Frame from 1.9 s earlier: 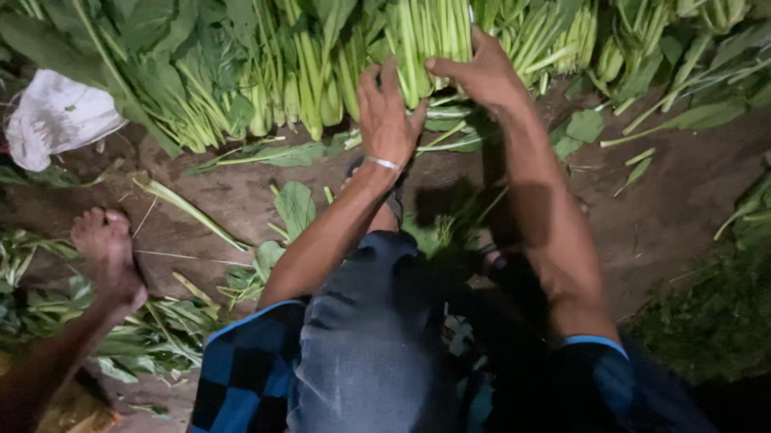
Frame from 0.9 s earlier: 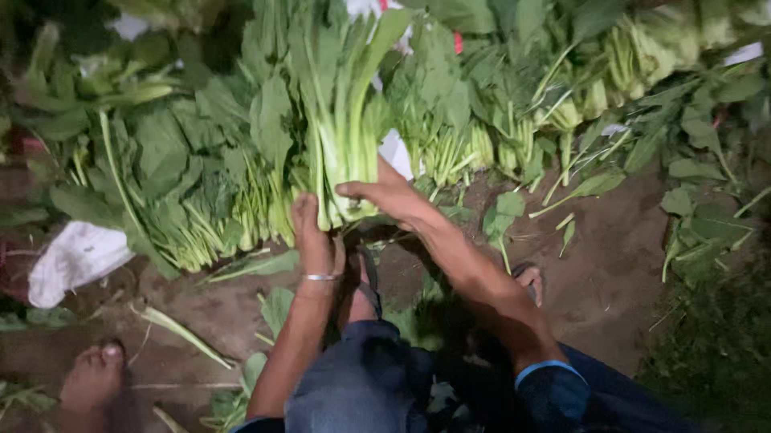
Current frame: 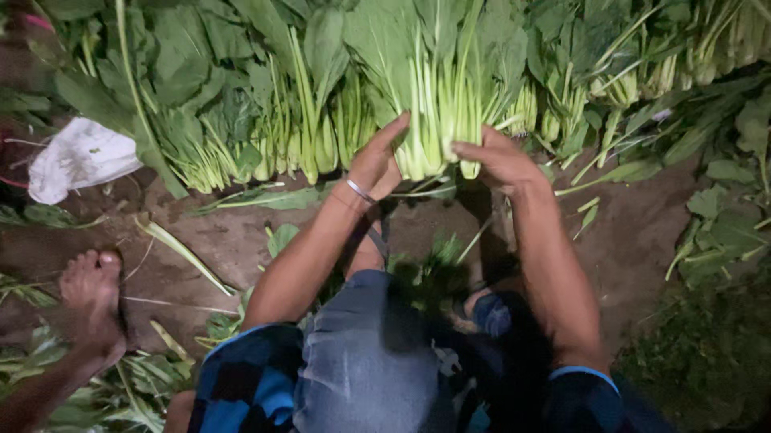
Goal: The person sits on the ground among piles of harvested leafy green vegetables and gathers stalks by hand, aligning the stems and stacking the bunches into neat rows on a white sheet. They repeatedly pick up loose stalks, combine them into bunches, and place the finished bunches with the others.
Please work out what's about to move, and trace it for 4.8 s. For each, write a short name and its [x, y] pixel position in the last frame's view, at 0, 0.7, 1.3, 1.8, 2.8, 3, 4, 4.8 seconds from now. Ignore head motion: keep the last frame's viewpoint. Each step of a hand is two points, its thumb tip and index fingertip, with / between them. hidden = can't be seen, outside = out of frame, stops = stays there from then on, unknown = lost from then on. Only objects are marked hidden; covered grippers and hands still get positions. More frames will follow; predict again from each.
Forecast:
bunch of leafy greens with pale stems: [434, 78] [435, 78] [445, 90] [441, 94] [419, 101] [427, 102] [600, 179] [691, 217]
left hand: [398, 117]/[426, 117] [420, 126]/[431, 130] [421, 126]/[436, 129] [423, 131]/[450, 134] [405, 139]/[440, 139] [416, 139]/[438, 141] [614, 214]/[606, 208] [686, 246]/[691, 227]
right hand: [446, 150]/[440, 129] [453, 132]/[461, 120] [452, 151]/[462, 128] [459, 150]/[519, 108] [596, 81]/[599, 57] [497, 133]/[504, 93] [622, 259]/[613, 225] [698, 284]/[667, 239]

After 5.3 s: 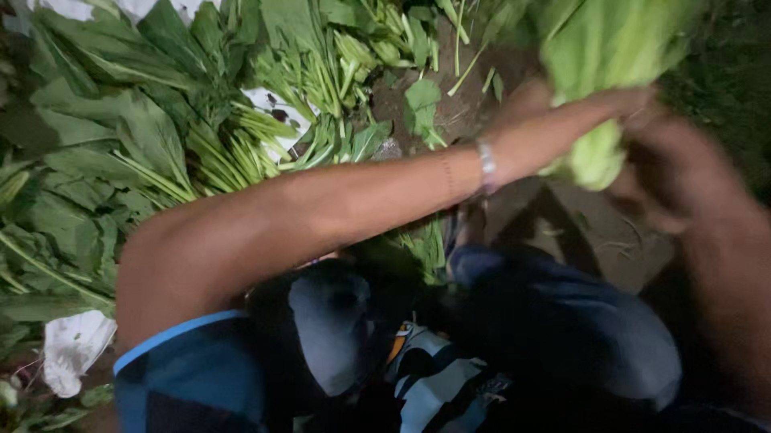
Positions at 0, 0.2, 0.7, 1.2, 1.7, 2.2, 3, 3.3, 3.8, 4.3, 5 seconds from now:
bunch of leafy greens with pale stems: [608, 66] [540, 88] [549, 125] [594, 97] [611, 139] [586, 144] [582, 141] [604, 121] [661, 102] [528, 164] outside
single leaf stalk: hidden hidden hidden hidden hidden [584, 106] [552, 107] [515, 118] [478, 78] stops
left hand: [628, 105]/[614, 115] [564, 145]/[566, 136] [556, 193]/[548, 161] [604, 158]/[566, 104] [508, 130]/[496, 116] [560, 183]/[563, 171] [544, 174]/[535, 170] [518, 189]/[516, 184] [581, 146]/[531, 98] [510, 161]/[517, 145] outside
right hand: [602, 120]/[579, 100] [552, 173]/[535, 150] [544, 169]/[522, 164] [584, 181]/[558, 168] [625, 209]/[579, 174] [561, 195]/[535, 185] [585, 182]/[556, 160] [572, 168]/[554, 149] [582, 131]/[619, 103] [495, 155]/[488, 141] outside

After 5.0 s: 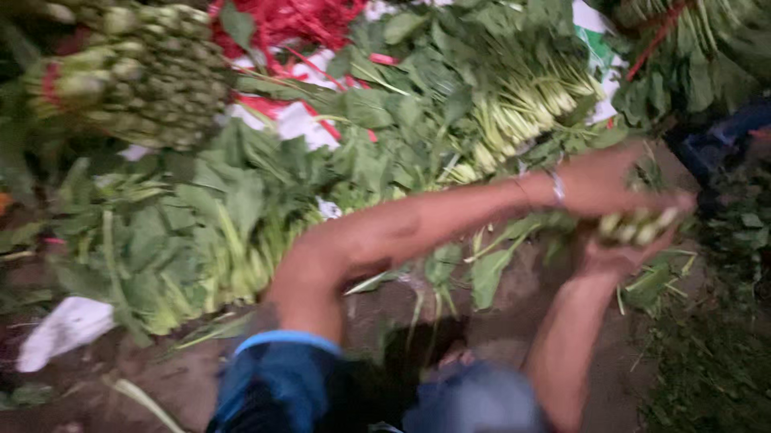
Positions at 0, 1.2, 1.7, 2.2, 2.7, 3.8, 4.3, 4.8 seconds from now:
bunch of leafy greens with pale stems: [247, 235] [247, 235] [247, 235] [260, 233] [275, 222] [292, 202] [307, 201] [312, 191]
left hand: [658, 210]/[635, 166] [322, 251]/[303, 235] [251, 271]/[219, 276] [262, 257]/[236, 282] [249, 248]/[264, 249] [338, 235]/[327, 233] [284, 234]/[245, 231] unknown

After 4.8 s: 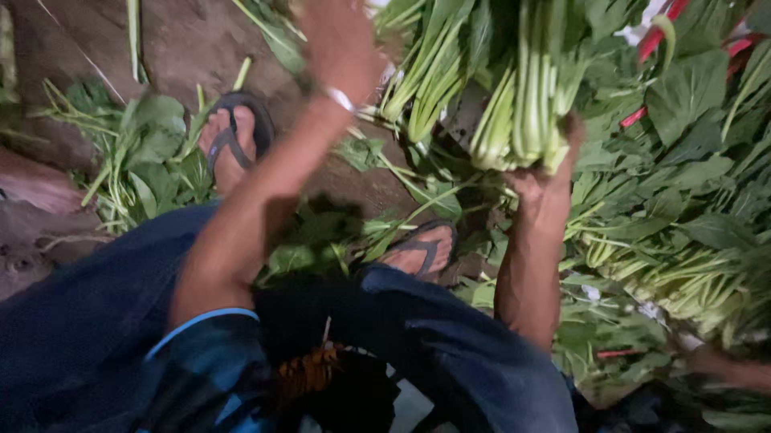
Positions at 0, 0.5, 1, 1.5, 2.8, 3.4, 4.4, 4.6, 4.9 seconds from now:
bunch of leafy greens with pale stems: [530, 72] [577, 85] [680, 183] [557, 132] [558, 154] [535, 138] [534, 141] [532, 146] [551, 148]
bunch of leafy greens with thin stems: [431, 66] [438, 34] [419, 52] stops
right hand: [556, 109]/[527, 99] [599, 119]/[575, 100] [661, 246]/[641, 204] [526, 158]/[533, 139] [632, 236]/[676, 214] [526, 159]/[524, 140] [443, 286]/[446, 279] [475, 281]/[498, 266] [497, 186]/[521, 177]

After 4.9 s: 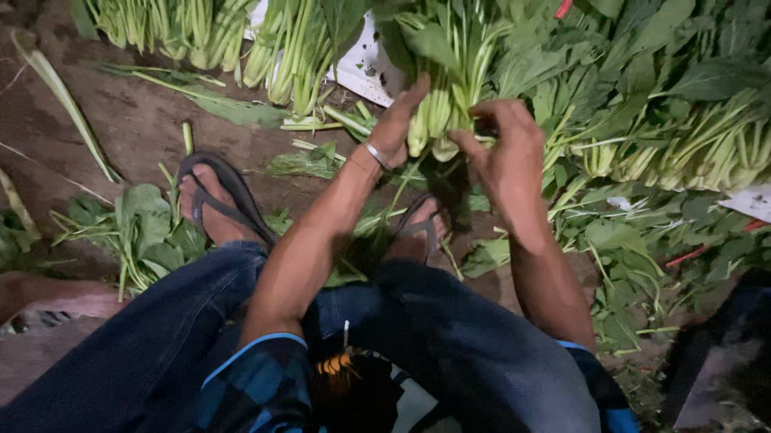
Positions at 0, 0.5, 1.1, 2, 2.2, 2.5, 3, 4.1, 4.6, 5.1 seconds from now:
bunch of leafy greens with pale stems: [452, 72] [457, 72] [453, 85] [402, 72] [435, 81] [469, 45] [373, 88] outside outside [711, 183]
left hand: [425, 81]/[450, 81] [459, 108]/[461, 100] [417, 80]/[443, 79] [350, 79]/[409, 73] [413, 103]/[429, 89] [460, 126]/[443, 73] [392, 90]/[381, 67] [616, 70]/outside outside [226, 145]/[247, 81]
right hand: [452, 134]/[471, 114] [458, 144]/[465, 138] [496, 242]/[500, 219] [520, 267]/[532, 239] [503, 172]/[489, 157] [473, 72]/[482, 53] [420, 47]/[409, 20] outside outside [712, 239]/[719, 222]

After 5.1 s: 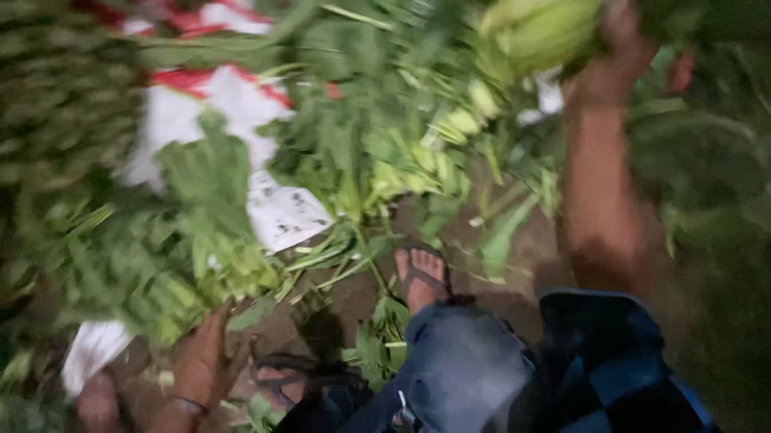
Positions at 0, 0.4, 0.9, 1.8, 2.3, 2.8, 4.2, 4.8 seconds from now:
bunch of leafy greens with pale stems: [566, 30] [604, 300] [633, 249] [698, 159] outside hidden hidden hidden
left hand: [253, 342]/[234, 300] [579, 287]/[613, 215] [616, 243]/[637, 162] [652, 241]/[654, 134] [256, 201]/[206, 192] [211, 276]/[164, 290] [280, 262]/[261, 258] [286, 256]/[294, 255]
right hand: [624, 60]/[620, 38] [511, 215]/[499, 212] [526, 188]/[508, 184] [595, 151]/[554, 127] outside outside [266, 261]/[261, 237] [283, 274]/[281, 264]

